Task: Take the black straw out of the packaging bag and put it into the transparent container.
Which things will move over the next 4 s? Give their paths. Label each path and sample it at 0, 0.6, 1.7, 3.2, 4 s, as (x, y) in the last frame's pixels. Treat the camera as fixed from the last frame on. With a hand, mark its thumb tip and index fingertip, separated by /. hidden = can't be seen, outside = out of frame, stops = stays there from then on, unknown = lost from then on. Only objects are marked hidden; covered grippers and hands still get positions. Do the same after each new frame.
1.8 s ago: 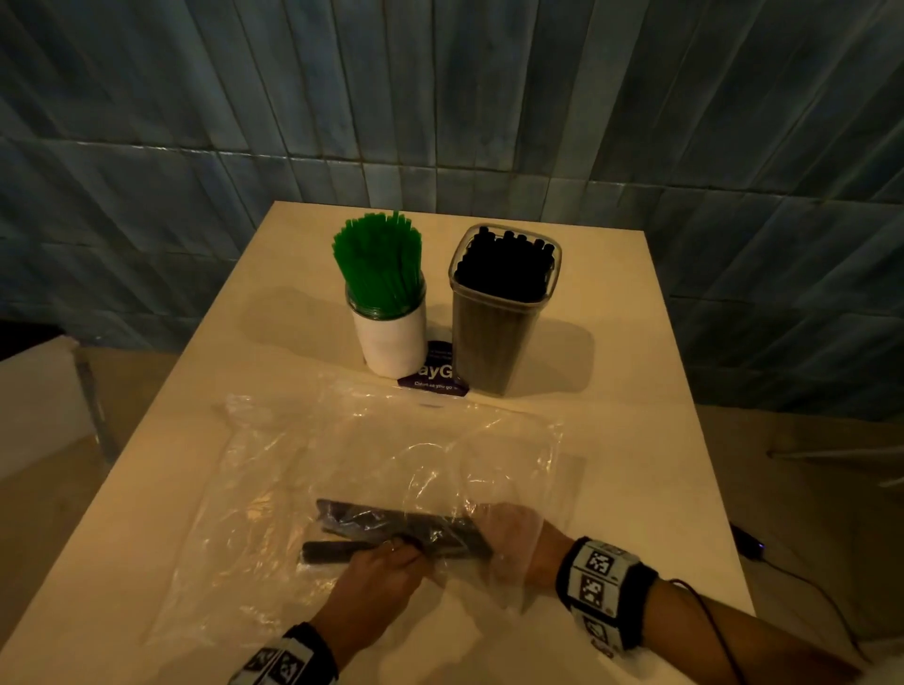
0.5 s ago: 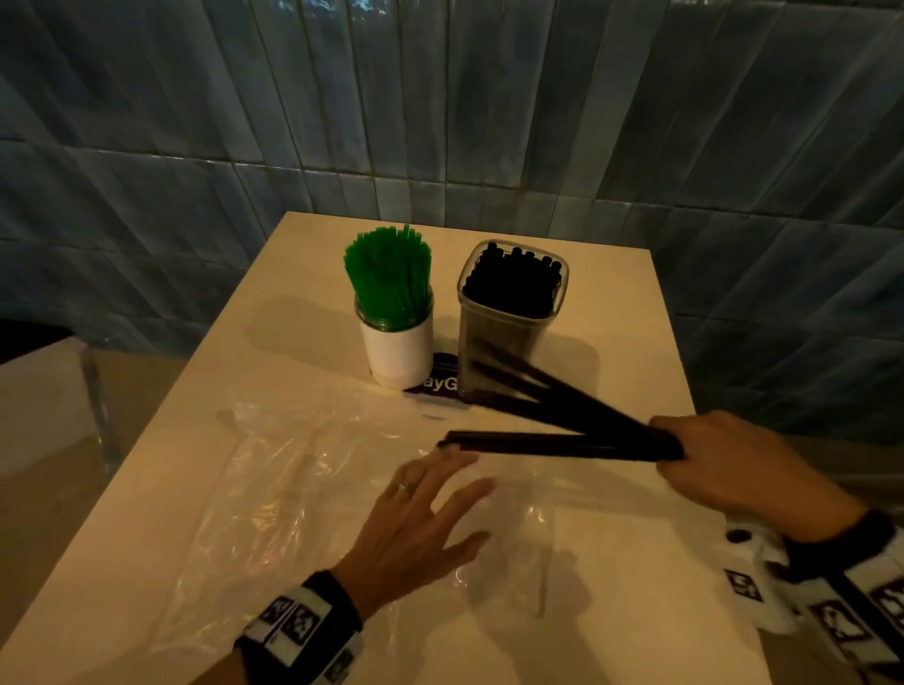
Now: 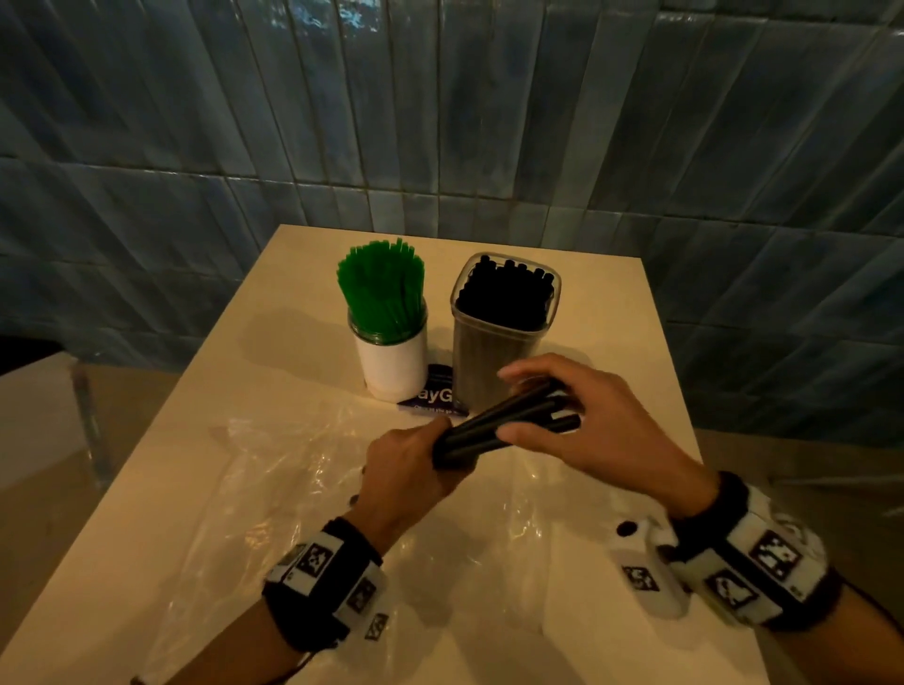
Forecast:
bunch of black straws: (487, 431) (518, 423) (762, 143) (602, 184) (573, 197)
left hand: (477, 458)/(462, 444) (553, 478)/(546, 424) (556, 343)/(534, 267) (557, 352)/(526, 280) (551, 355)/(519, 289)
right hand: (496, 428)/(494, 379) (458, 430)/(478, 374) (822, 53)/(810, 69) (590, 105)/(595, 122) (550, 153)/(555, 152)

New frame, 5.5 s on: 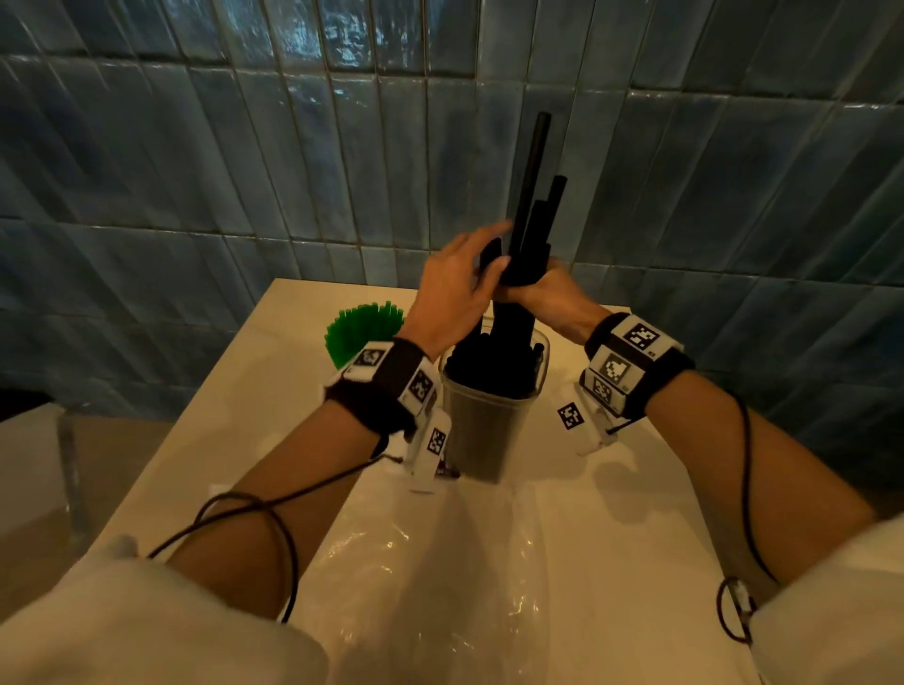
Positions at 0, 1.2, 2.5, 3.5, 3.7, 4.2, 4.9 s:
bunch of black straws: (523, 268) (531, 273) (532, 279) (523, 286) (521, 287) (512, 290) (520, 349)
left hand: (506, 257)/(503, 214) (507, 245)/(504, 234) (472, 140)/(457, 124) (532, 207)/(506, 125) (523, 214)/(517, 115) (515, 194)/(488, 120) (517, 457)/(479, 349)
right hand: (483, 288)/(481, 269) (489, 294)/(491, 280) (502, 297)/(502, 282) (524, 254)/(578, 169) (534, 257)/(575, 169) (503, 243)/(523, 189) (538, 284)/(548, 254)

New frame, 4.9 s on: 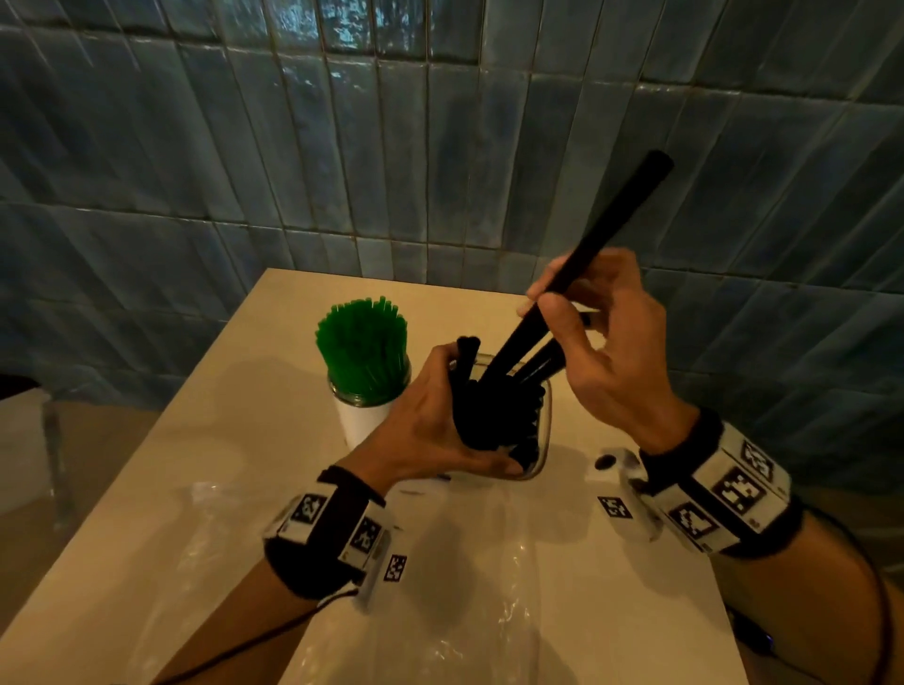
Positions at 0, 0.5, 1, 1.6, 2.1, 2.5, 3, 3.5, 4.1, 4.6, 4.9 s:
bunch of black straws: (520, 353) (508, 341) (503, 329) (492, 323) (481, 324) (471, 316) (478, 332) (486, 328) (504, 304) (485, 337) hidden
left hand: (513, 465)/(476, 350) (488, 364)/(476, 346) (482, 343)/(468, 325) (472, 342)/(469, 322) (510, 401)/(475, 318) (512, 395)/(445, 297) (512, 393)/(436, 293) (516, 391)/(459, 290) (513, 389)/(478, 293) (510, 385)/(480, 314) (514, 387)/(469, 315)
right hand: (542, 287)/(554, 256) (546, 217)/(562, 188) (599, 42)/(618, 9) (478, 284)/(490, 263) (470, 270)/(456, 256) (453, 311)/(446, 239) (479, 314)/(456, 271) (503, 328)/(479, 288) (509, 227)/(511, 191) (506, 326)/(481, 303) (520, 326)/(498, 307)

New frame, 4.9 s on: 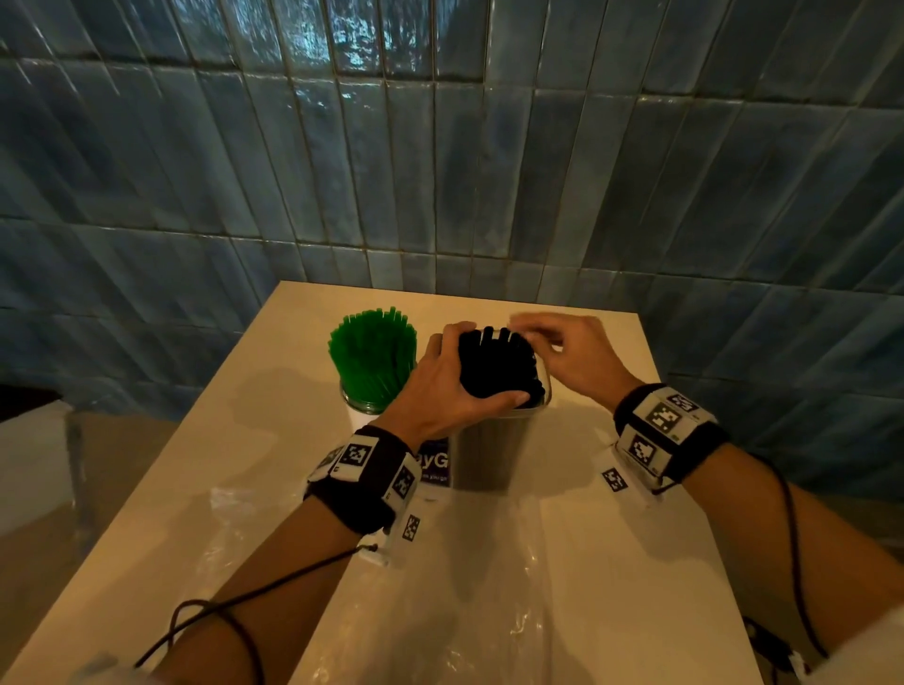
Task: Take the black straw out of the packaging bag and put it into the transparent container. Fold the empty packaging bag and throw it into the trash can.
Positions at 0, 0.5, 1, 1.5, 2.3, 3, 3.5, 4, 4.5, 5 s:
clear plastic packaging bag: (438, 600) (438, 600) (438, 600) (438, 600) (438, 600) (438, 600) (438, 600) (430, 613) (413, 586) (405, 550)
left hand: (521, 394)/(477, 324) (497, 430)/(448, 323) (491, 427)/(458, 338) (489, 421)/(465, 334) (390, 429)/(321, 361) (401, 419)/(362, 363) (370, 456)/(325, 389) (341, 494)/(315, 489) (281, 483)/(298, 496) (244, 478)/(269, 489)
right hand: (527, 334)/(506, 316) (487, 371)/(483, 329) (477, 407)/(472, 352) (496, 416)/(508, 342) (310, 432)/(385, 362) (345, 366)/(409, 318) (409, 489)/(419, 450) (524, 539)/(526, 542) (522, 530)/(512, 532) (506, 544)/(493, 558)

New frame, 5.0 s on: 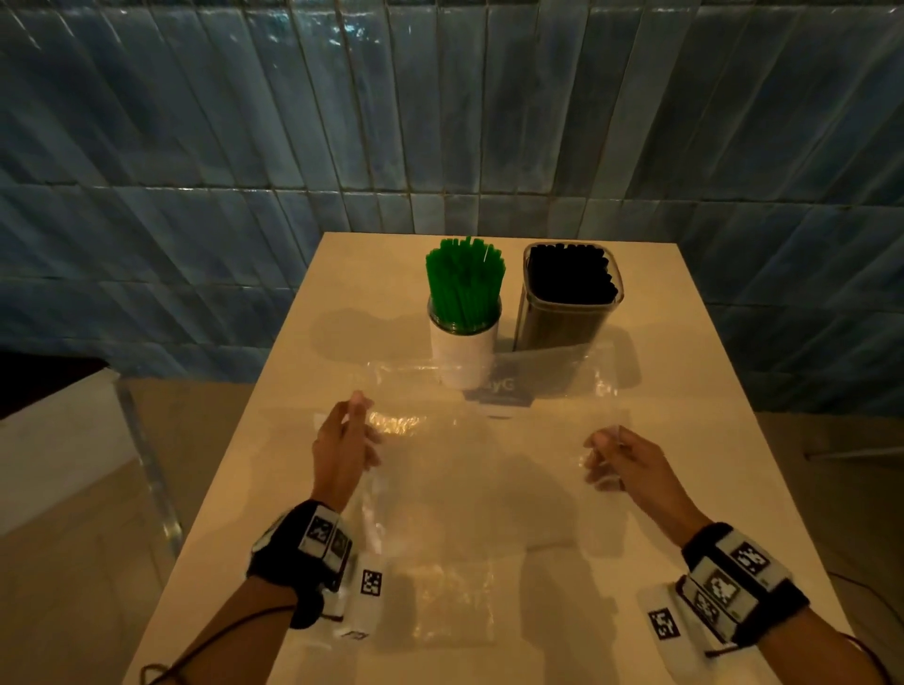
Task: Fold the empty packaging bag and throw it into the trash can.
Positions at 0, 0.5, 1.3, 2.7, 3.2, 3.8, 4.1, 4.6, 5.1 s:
clear plastic packaging bag: (487, 459) (487, 461) (502, 367) (471, 372) (459, 364) (469, 397) (463, 415) (547, 471) (607, 519)
left hand: (358, 395)/(376, 406) (351, 428)/(369, 428) (356, 425)/(323, 396) (353, 425)/(373, 436) (344, 399)/(389, 382) (368, 391)/(376, 370) (391, 411)/(379, 373) (388, 481)/(393, 460) (363, 496)/(325, 471)
right hand: (595, 436)/(584, 449) (611, 446)/(590, 443) (635, 377)/(605, 361) (567, 390)/(548, 383) (569, 361)/(555, 343) (552, 356)/(576, 297) (558, 385)/(551, 387) (633, 445)/(629, 449) (670, 503)/(698, 467)

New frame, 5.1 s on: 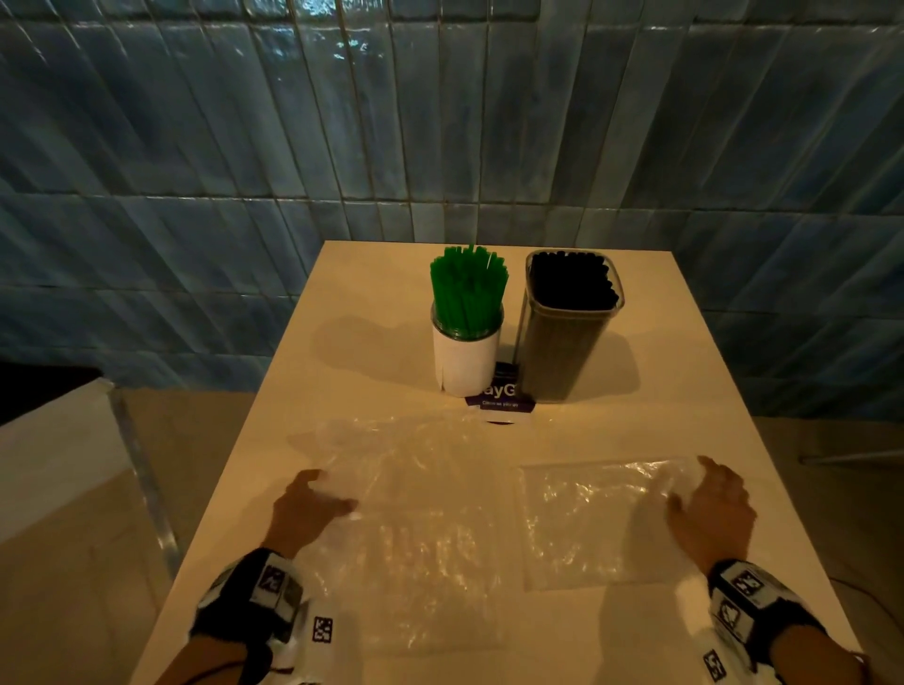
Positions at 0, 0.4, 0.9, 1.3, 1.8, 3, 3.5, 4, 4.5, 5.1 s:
clear plastic packaging bag: (403, 534) (387, 482) (413, 430) (419, 382) (356, 456) (432, 380) (494, 330) (545, 410) (756, 477) (658, 518)
left hand: (369, 502)/(329, 478) (372, 430)/(372, 406) (313, 428)/(317, 447) (255, 408)/(283, 420) (396, 319)/(406, 315) (321, 345)/(325, 334) (405, 387)/(394, 363) (407, 369)/(427, 391) (505, 400)/(509, 377) (568, 512)/(543, 468)
right hand: (672, 506)/(698, 471) (426, 386)/(428, 341) (458, 279)/(460, 277) (508, 235)/(512, 242) (380, 388)/(373, 334) (482, 367)/(453, 354) (560, 308)/(529, 305) (598, 364)/(584, 385) (771, 319)/(748, 343) (684, 502)/(697, 457)

